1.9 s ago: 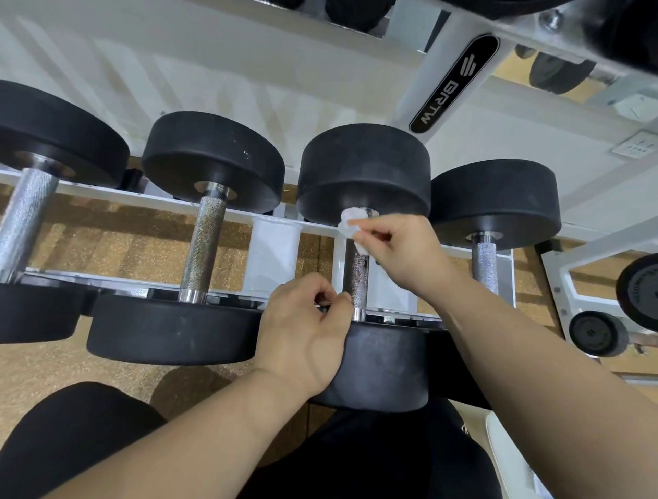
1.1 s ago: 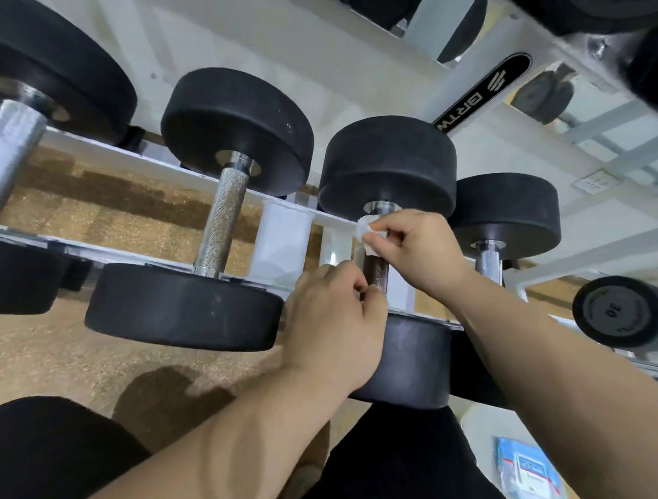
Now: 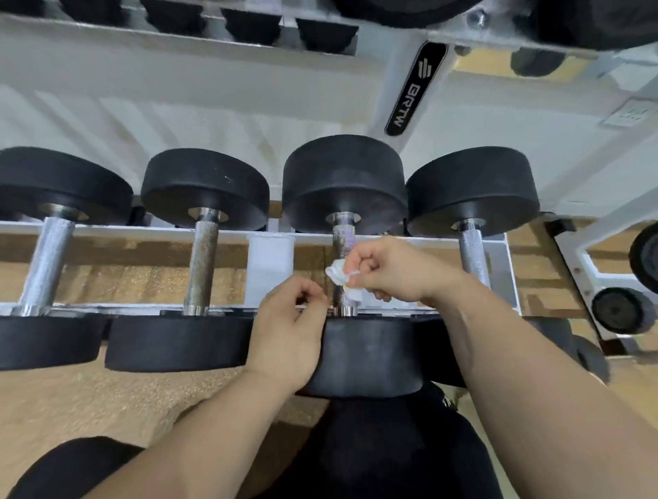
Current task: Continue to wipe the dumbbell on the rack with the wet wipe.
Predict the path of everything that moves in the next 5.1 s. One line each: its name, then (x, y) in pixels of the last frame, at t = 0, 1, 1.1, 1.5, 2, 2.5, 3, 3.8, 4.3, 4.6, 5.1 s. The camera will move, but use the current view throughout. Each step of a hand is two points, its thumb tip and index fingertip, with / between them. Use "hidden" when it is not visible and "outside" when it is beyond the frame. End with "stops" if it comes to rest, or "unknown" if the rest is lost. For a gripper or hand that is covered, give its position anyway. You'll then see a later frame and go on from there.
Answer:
small white wet wipe: (339, 274) (347, 257) (348, 235) (347, 250) (349, 234) (347, 251) (347, 238) (333, 238) (339, 245) (338, 248) (337, 241)
left hand: (322, 297)/(327, 301) (340, 275)/(334, 302) (346, 275)/(334, 304) (339, 281)/(334, 306) (343, 279)/(333, 306) (341, 280)/(334, 305) (338, 266)/(332, 299) (341, 263)/(332, 308) (335, 262)/(331, 298) (334, 262)/(332, 298) (320, 259)/(332, 296)
right hand: (349, 281)/(354, 278) (353, 267)/(358, 263) (354, 244)/(358, 241) (345, 241)/(358, 250) (348, 231)/(354, 231) (343, 253)/(354, 250) (342, 233)/(352, 236) (331, 233)/(326, 232) (339, 242)/(331, 235) (334, 245)/(326, 243) (334, 241)/(325, 237)

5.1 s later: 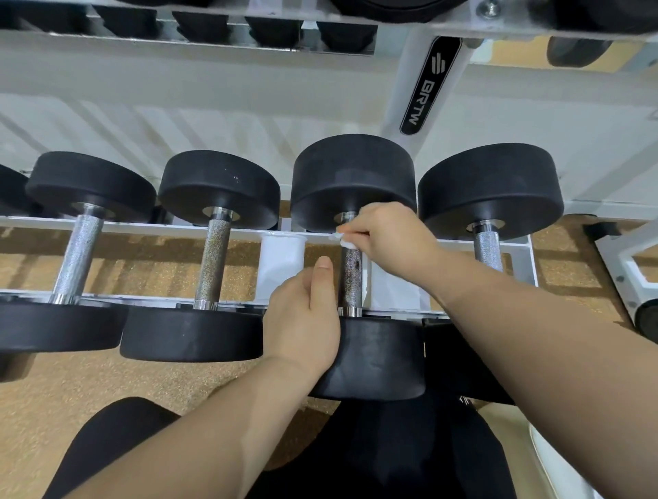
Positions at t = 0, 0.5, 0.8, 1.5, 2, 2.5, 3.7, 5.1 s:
small white wet wipe: (344, 241) (338, 235) (343, 298) (279, 254) (215, 251) (203, 236) (198, 278) (195, 276)
left hand: (319, 258)/(333, 296) (284, 263)/(313, 278) (290, 259)/(316, 277) (255, 268)/(269, 283) (177, 277)/(174, 299) (179, 278)/(175, 297) (170, 282)/(167, 295) (133, 297)/(157, 305)
right hand: (341, 241)/(332, 236) (336, 230)/(337, 235) (344, 288)/(345, 293) (288, 247)/(281, 248) (220, 242)/(207, 241) (208, 233)/(199, 226) (204, 275)/(196, 270) (196, 272)/(192, 264)

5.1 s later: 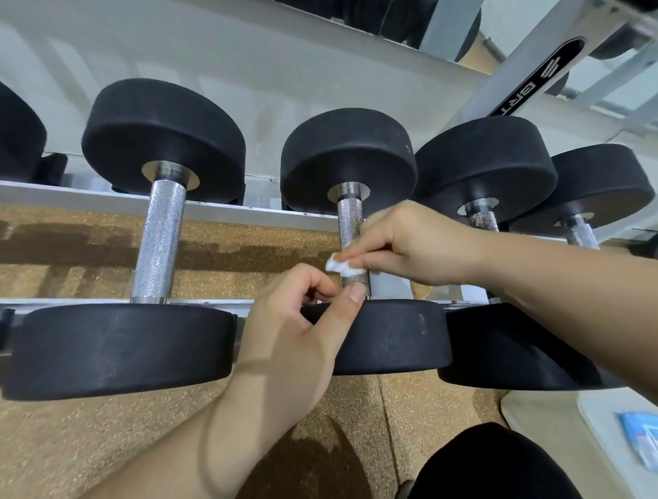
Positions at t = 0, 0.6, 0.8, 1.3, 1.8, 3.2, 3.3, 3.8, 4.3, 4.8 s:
small white wet wipe: (342, 266) (340, 218) (340, 272) (342, 276) (336, 243) (354, 242) (356, 209) (362, 216) (359, 217) (358, 228)
left hand: (353, 284)/(339, 300) (353, 284)/(341, 302) (354, 286)/(342, 302) (355, 286)/(342, 302) (353, 288)/(339, 302) (401, 241)/(365, 279) (401, 244)/(367, 281) (399, 253)/(360, 291) (399, 252)/(356, 293) (396, 257)/(357, 294)
right hand: (348, 260)/(333, 252) (346, 213)/(332, 204) (349, 270)/(332, 262) (353, 272)/(338, 264) (339, 235)/(329, 232) (354, 244)/(365, 238) (357, 211)/(363, 211) (355, 218)/(367, 215) (357, 217)/(365, 214) (356, 231)/(368, 228)

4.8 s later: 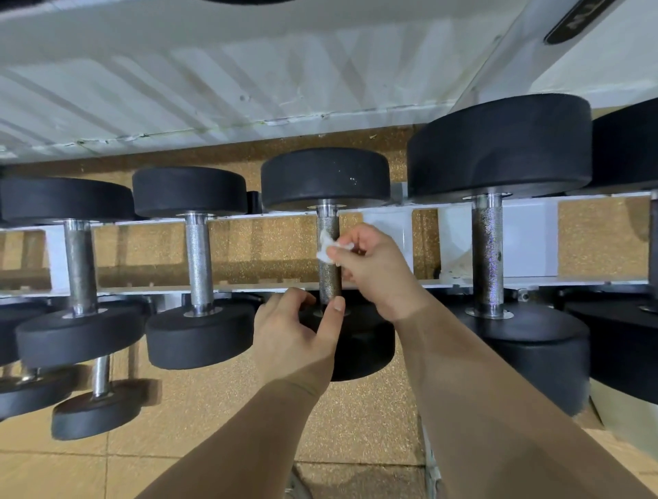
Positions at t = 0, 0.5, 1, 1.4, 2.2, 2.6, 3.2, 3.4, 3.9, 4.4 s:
small white wet wipe: (328, 248) (327, 256) (323, 271) (313, 265) (299, 270) (304, 254) (307, 241) (304, 267) (310, 240) (311, 236)
left hand: (333, 297)/(316, 312) (319, 291)/(316, 308) (318, 293)/(315, 306) (311, 296)/(315, 311) (284, 299)/(298, 297) (287, 299)/(300, 296) (290, 297)/(302, 297) (292, 299)/(304, 300) (296, 316)/(305, 304) (301, 314)/(308, 299)
right hand: (329, 249)/(336, 249) (331, 260)/(336, 257) (328, 275)/(328, 272) (324, 268)/(318, 262) (307, 278)/(309, 272) (316, 258)/(305, 252) (309, 257)/(309, 249) (296, 290)/(307, 282) (306, 238)/(322, 240) (318, 232)/(312, 227)

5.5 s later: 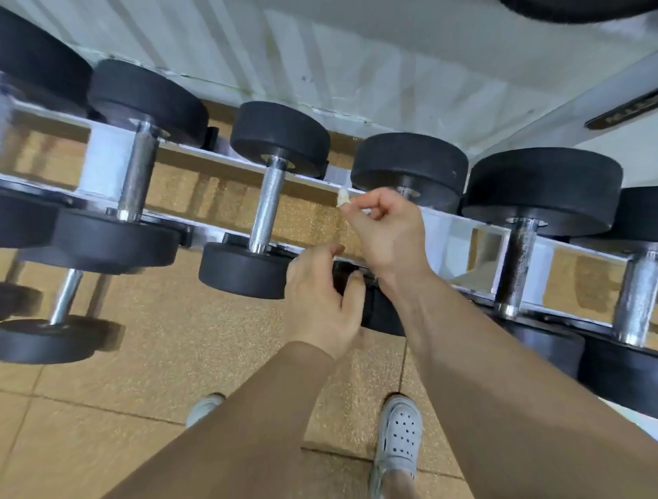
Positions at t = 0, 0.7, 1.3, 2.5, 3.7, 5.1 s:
small white wet wipe: (343, 197) (268, 199) (255, 197) (256, 188) (253, 203) (256, 193)
left hand: (353, 273)/(344, 251) (236, 214)/(244, 221) (236, 212)/(242, 227) (221, 209)/(234, 226) (215, 209)/(231, 223) (214, 206)/(230, 223)
right hand: (344, 202)/(349, 208) (260, 200)/(266, 198) (262, 197)/(256, 192) (260, 181)/(255, 175) (256, 196)/(252, 192) (257, 189)/(253, 184)

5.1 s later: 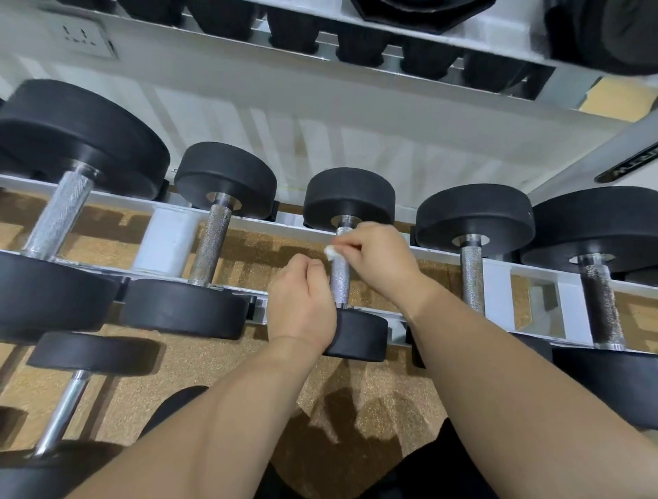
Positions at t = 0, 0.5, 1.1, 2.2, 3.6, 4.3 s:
small white wet wipe: (332, 252) (329, 261) (333, 239) (327, 277) (329, 265) (337, 264)
left hand: (310, 261)/(320, 279) (310, 266)/(323, 279) (309, 290)/(306, 293) (308, 294)/(308, 293) (308, 290)/(311, 290) (339, 273)/(331, 285)
right hand: (335, 247)/(328, 244) (332, 255)/(329, 253) (336, 234)/(333, 230) (331, 272)/(323, 270) (338, 264)/(332, 264) (351, 263)/(347, 263)

